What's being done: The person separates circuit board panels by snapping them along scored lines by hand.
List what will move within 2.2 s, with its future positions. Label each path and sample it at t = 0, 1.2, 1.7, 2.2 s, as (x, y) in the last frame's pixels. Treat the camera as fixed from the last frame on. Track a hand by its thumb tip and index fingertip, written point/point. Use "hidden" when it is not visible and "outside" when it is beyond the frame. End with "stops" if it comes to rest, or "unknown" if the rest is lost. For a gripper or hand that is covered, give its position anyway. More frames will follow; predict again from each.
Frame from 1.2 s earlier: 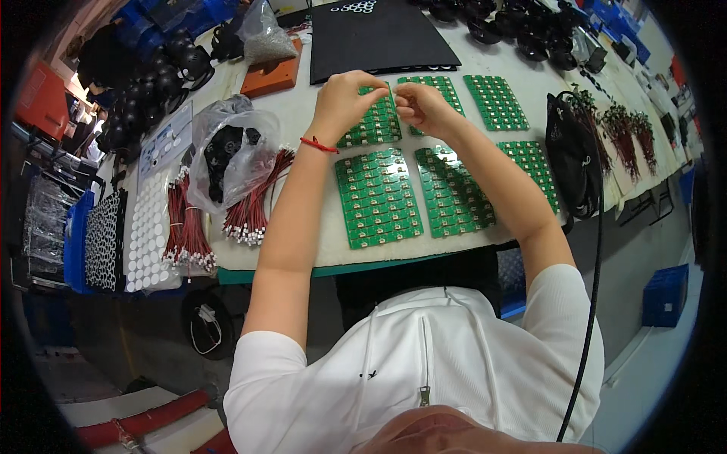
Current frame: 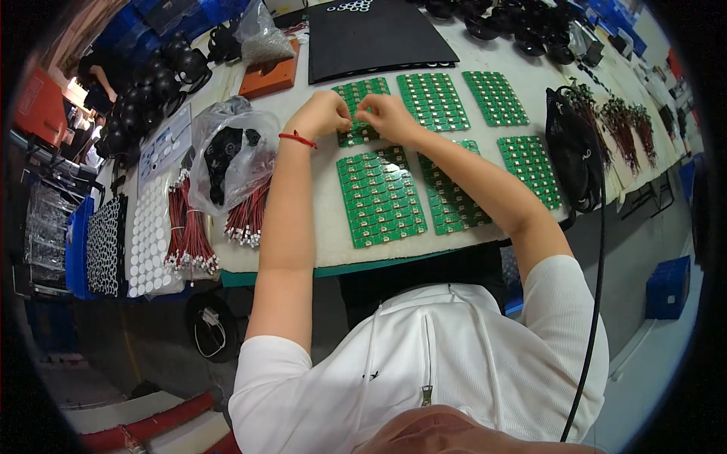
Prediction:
left hand: (347, 126)/(344, 121) (378, 122)/(374, 118) (375, 119)/(373, 117) (407, 94)/(400, 89)
right hand: (361, 112)/(364, 116) (396, 120)/(394, 119) (395, 116)/(393, 114) (409, 96)/(406, 106)

